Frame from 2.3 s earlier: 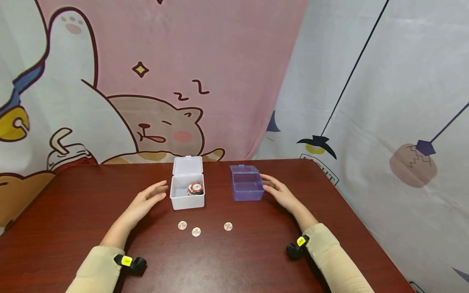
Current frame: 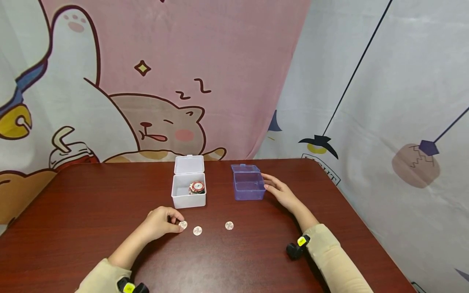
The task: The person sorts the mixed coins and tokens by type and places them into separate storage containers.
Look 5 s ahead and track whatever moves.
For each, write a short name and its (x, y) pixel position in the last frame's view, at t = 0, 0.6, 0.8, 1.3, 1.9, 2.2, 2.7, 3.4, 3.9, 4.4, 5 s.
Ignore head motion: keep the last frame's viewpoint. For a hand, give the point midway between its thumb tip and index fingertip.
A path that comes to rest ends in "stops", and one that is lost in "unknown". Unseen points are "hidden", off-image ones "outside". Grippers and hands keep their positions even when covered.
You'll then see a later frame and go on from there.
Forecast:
silver coin: (183, 225) (182, 226) (181, 226) (193, 227) (213, 225) (221, 219) (233, 206) (239, 188) (242, 179) stops
left hand: (187, 227) (187, 226) (185, 225) (197, 227) (217, 225) (225, 219) (236, 206) (241, 187) (245, 178) stops

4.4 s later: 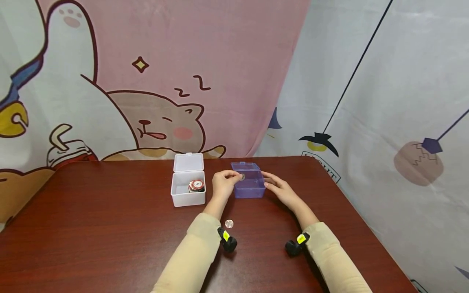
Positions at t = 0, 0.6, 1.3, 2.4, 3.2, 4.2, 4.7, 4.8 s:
silver coin: (242, 177) (242, 178) (239, 189) stops
left hand: (246, 176) (246, 177) (250, 179) (244, 210) (237, 225) (233, 227) stops

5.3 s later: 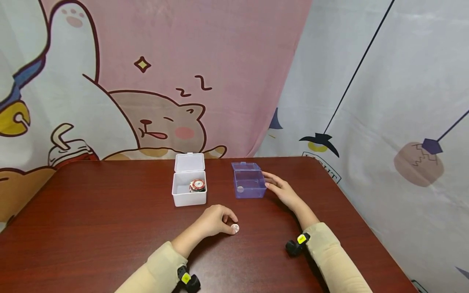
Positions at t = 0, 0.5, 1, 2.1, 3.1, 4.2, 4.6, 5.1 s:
silver coin: (234, 228) (233, 228) (234, 227) (242, 192) (242, 176) (239, 187) stops
left hand: (242, 228) (238, 230) (240, 225) (246, 191) (246, 175) (247, 175) (250, 181) (247, 192)

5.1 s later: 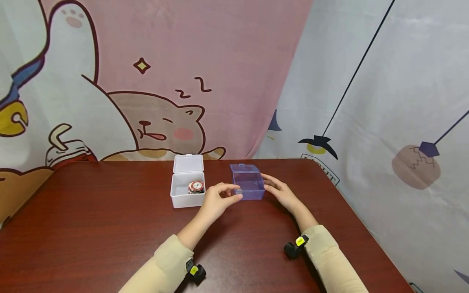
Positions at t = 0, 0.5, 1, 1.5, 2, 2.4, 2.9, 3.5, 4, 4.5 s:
silver coin: hidden hidden (197, 231) (197, 231) (197, 230) (197, 231) (195, 232) (195, 231) (197, 233) (207, 229)
left hand: (246, 193) (235, 206) (216, 216) (206, 223) (203, 232) (203, 233) (201, 234) (201, 233) (200, 233) (210, 230)

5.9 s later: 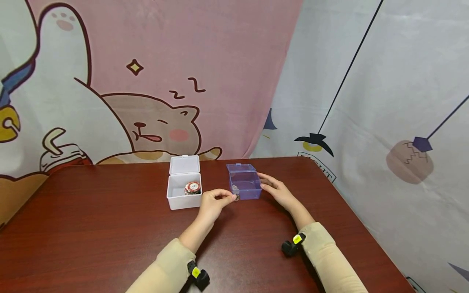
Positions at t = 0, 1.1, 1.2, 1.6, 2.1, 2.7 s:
silver coin: (237, 197) (237, 176) (238, 175) (237, 175) (237, 176) (239, 188)
left hand: (239, 197) (242, 176) stops

